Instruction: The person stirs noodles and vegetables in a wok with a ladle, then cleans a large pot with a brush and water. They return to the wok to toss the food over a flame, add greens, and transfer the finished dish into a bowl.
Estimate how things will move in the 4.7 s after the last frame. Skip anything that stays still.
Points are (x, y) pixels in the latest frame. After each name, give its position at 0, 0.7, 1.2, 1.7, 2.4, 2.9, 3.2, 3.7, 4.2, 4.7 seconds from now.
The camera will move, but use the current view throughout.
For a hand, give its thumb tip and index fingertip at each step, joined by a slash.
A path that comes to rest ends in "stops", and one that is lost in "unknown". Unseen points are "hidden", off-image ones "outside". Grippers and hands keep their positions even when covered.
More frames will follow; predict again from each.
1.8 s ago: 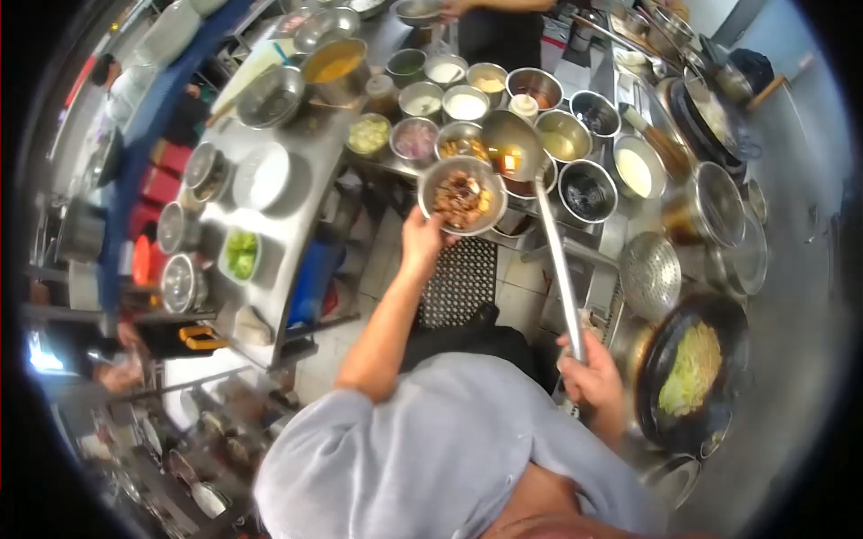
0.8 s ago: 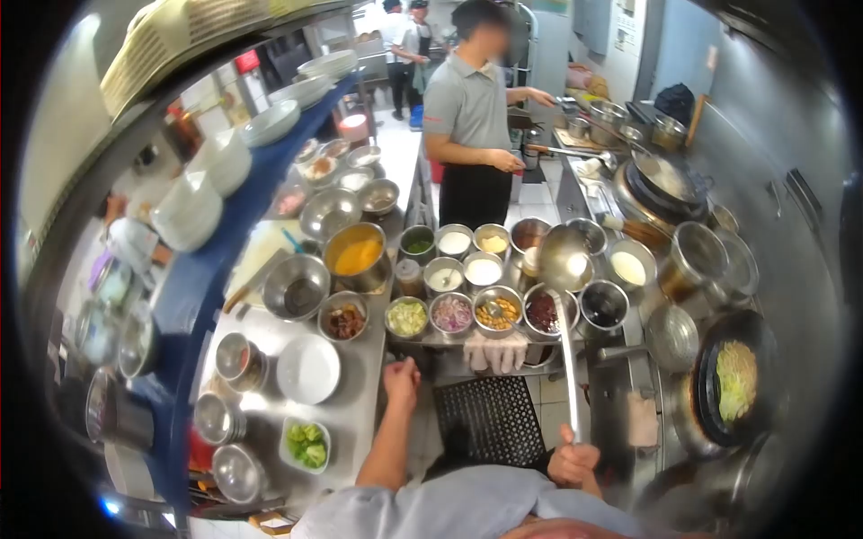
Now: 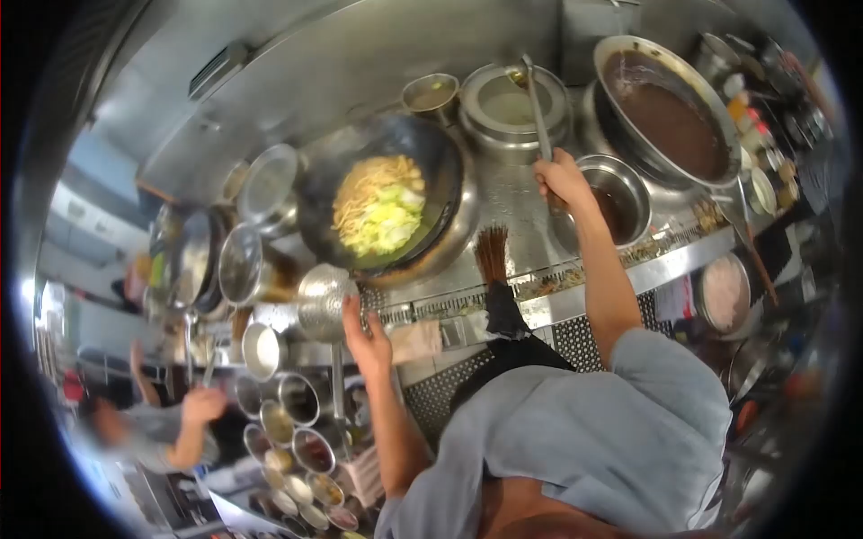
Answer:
long steel ladle: (535, 108) (539, 171) (474, 197) (399, 286) (397, 275) (386, 215) (397, 215) (429, 236) (457, 244) (417, 241)
black wok with noodles: (382, 193) (379, 194) (378, 195) (374, 217) (376, 205) (374, 194) stops
left hand: (370, 316)/(356, 298) (378, 272)/(372, 272) (384, 272)/(382, 275) (374, 302)/(371, 305) (378, 286)/(374, 287) (384, 272)/(381, 274) stops
right hand: (537, 165)/(541, 163) (543, 219)/(538, 216) (525, 307)/(529, 273) (473, 343)/(453, 297) (478, 335)/(464, 289) (434, 259)/(416, 223) (460, 273)/(441, 234) (505, 283)/(481, 243) (549, 280)/(517, 241) (454, 302)/(452, 268)

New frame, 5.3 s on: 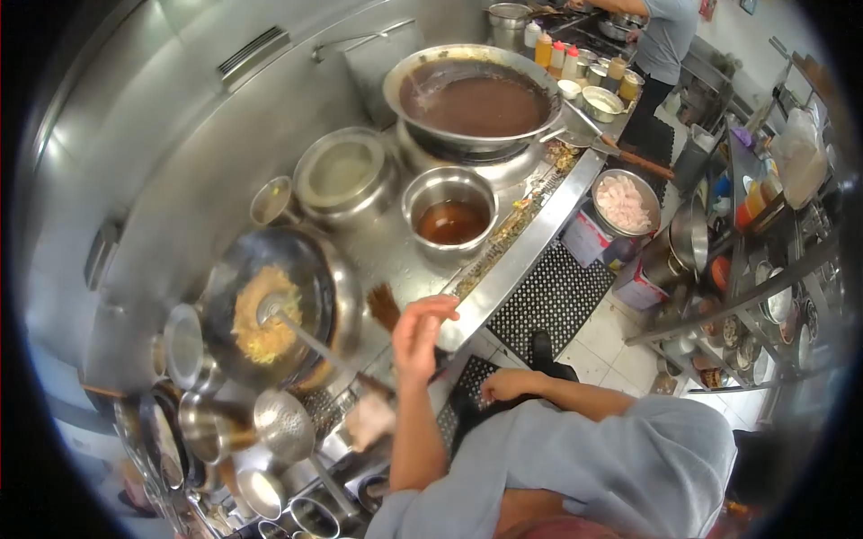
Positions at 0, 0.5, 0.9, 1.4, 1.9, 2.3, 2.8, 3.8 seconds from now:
left hand: (432, 316)/(444, 316) (579, 224)/(581, 225) (556, 194)/(559, 197) (517, 191)/(519, 194) (555, 233)/(555, 235) (560, 260)/(561, 263) (575, 274)/(575, 277) (599, 335)/(599, 338)
right hand: (496, 401)/(487, 403) (601, 301)/(598, 305) (582, 200)/(576, 205) (515, 142)/(503, 135) (407, 118)/(400, 103) (430, 144)/(413, 134) (465, 128)/(452, 127) (511, 103)/(502, 104)

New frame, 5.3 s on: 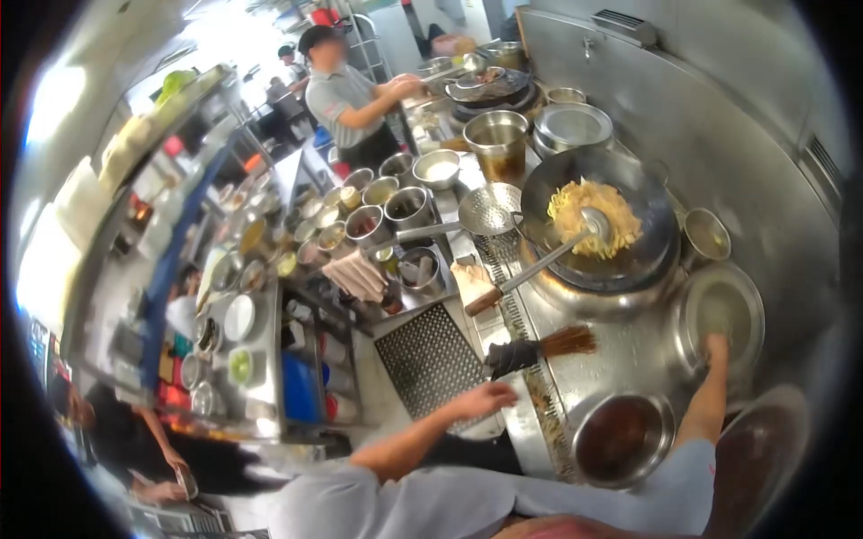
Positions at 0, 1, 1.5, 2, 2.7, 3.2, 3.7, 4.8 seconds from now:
bamboo wok brush: (553, 346) (553, 349) (502, 375) (638, 523) (697, 495) (737, 481) (712, 482) (721, 485)
black rubber glove: (512, 357) (500, 405) (492, 433) outside (687, 529) (722, 506) (695, 519) (706, 516)
large steel pot with brown residue: (755, 458) (755, 458) (755, 458) (755, 458) (712, 509) (717, 515) (719, 522) hidden
left hand: (517, 397)/(520, 398) (532, 359)/(526, 348) (492, 430)/(501, 411) outside outside stops
right hand: (712, 325)/(713, 320) (563, 333)/(571, 333) (483, 450)/(517, 436) outside (690, 531)/(709, 514) (723, 507)/(735, 494) (701, 521)/(715, 505) (703, 519)/(715, 507)

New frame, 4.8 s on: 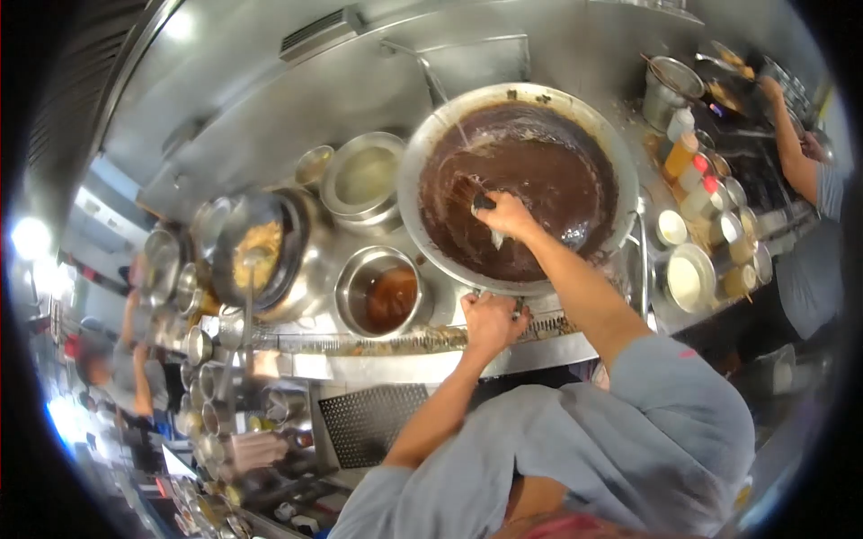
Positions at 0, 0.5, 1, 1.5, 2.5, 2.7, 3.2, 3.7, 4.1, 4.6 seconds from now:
bamboo wok brush: (472, 195) (445, 210) (452, 174) (459, 204) (450, 209) (468, 235) (452, 196) (445, 184) (442, 179) (443, 167)
black rubber glove: (487, 212) (473, 229) (480, 199) (542, 194) (480, 227) (509, 243) (477, 208) (461, 210) (446, 200) (451, 196)
left hand: (526, 310)/(509, 316) (523, 308)/(508, 314) (521, 308)/(505, 311) (472, 199)/(484, 201) (523, 307)/(508, 314) (507, 302)/(494, 308) (492, 302)/(480, 306) stops
right hand: (480, 216)/(488, 201) (461, 207)/(471, 194) (475, 179)/(471, 181) (541, 185)/(534, 178) (479, 226)/(485, 210) (494, 232)/(495, 213) (471, 206)/(476, 195) (460, 206)/(469, 190) (442, 205)/(455, 193) (449, 181)/(454, 179)

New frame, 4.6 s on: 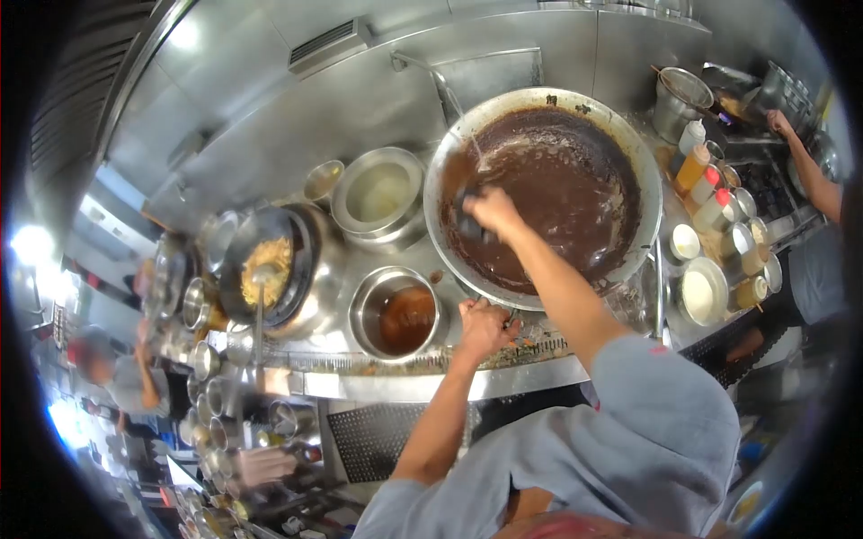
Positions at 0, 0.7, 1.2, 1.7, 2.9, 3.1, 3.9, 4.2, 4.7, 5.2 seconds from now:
bamboo wok brush: (462, 186) (479, 255) (473, 238) (462, 190) (531, 276) (525, 275) (494, 248) (477, 230) (457, 218) (524, 184)
black rubber glove: (471, 216) (513, 276) (510, 247) (482, 213) (568, 278) (553, 267) (530, 238) (509, 226) (475, 233) (564, 212)
left hand: (516, 322)/(502, 326) (517, 321)/(503, 325) (518, 323)/(504, 326) (518, 322)/(504, 326) (517, 320)/(506, 324) (517, 320)/(505, 322) (519, 320)/(506, 323) (518, 321)/(506, 323) (518, 321)/(506, 323) (496, 283)/(491, 283)
right hand: (469, 200)/(474, 198) (499, 262)/(500, 245) (499, 242)/(500, 222) (476, 213)/(482, 209) (577, 295)/(558, 259) (558, 279)/(551, 252) (531, 252)/(527, 235) (506, 235)/(506, 224) (477, 237)/(481, 218) (557, 195)/(550, 199)

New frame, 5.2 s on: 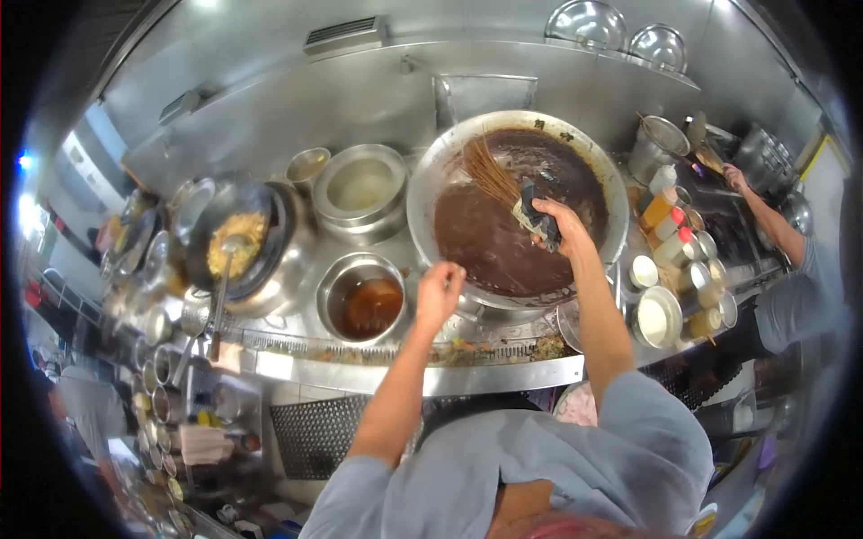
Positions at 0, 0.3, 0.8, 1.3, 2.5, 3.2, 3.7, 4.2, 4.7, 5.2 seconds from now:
bamboo wok brush: (506, 189) (520, 194) (525, 224) (440, 203) (439, 196) (455, 174) (442, 206) (438, 207) (446, 189) (448, 194)
black rubber glove: (538, 218) (563, 231) (556, 239) (439, 212) (429, 208) (447, 187) (431, 220) (432, 219) (436, 200) (442, 204)
large steel pot with brown residue: (518, 209) (518, 209) (518, 209) (518, 209) (518, 209) (516, 213) (526, 224) stops
left hand: (468, 275)/(462, 275) (491, 210)/(490, 197) (464, 288)/(455, 283) (518, 332)/(510, 330) (446, 305)/(450, 291) (441, 290)/(450, 271) (492, 316)/(495, 306) (496, 317)/(500, 301) (495, 318)/(494, 306) (491, 318)/(491, 306)
right hand: (534, 201)/(527, 205) (565, 217)/(550, 217) (557, 257)/(556, 228) (444, 227)/(453, 213) (431, 211)/(449, 200) (441, 202)/(457, 194) (429, 235)/(446, 225) (433, 228)/(451, 217) (431, 215)/(450, 208) (440, 212)/(454, 209)

